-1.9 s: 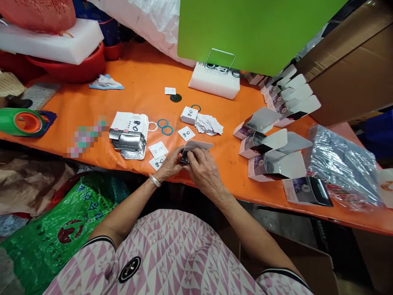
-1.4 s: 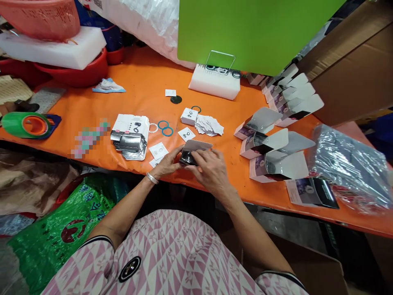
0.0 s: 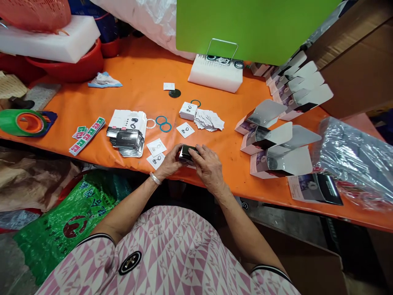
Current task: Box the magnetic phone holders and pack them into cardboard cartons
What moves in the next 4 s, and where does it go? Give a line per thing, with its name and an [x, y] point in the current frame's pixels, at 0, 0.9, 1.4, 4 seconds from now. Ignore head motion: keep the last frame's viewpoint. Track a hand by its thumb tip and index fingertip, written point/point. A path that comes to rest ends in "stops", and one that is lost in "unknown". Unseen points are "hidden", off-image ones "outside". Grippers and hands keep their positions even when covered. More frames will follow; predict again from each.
small black phone holder box: [188, 155] [193, 152] [243, 153] hidden
left hand: [188, 163]/[187, 147] [188, 157]/[191, 139] [182, 167]/[189, 155] [113, 229]/[118, 222]
right hand: [196, 160]/[188, 150] [200, 160]/[194, 147] [243, 160]/[245, 147] [157, 198]/[140, 205]

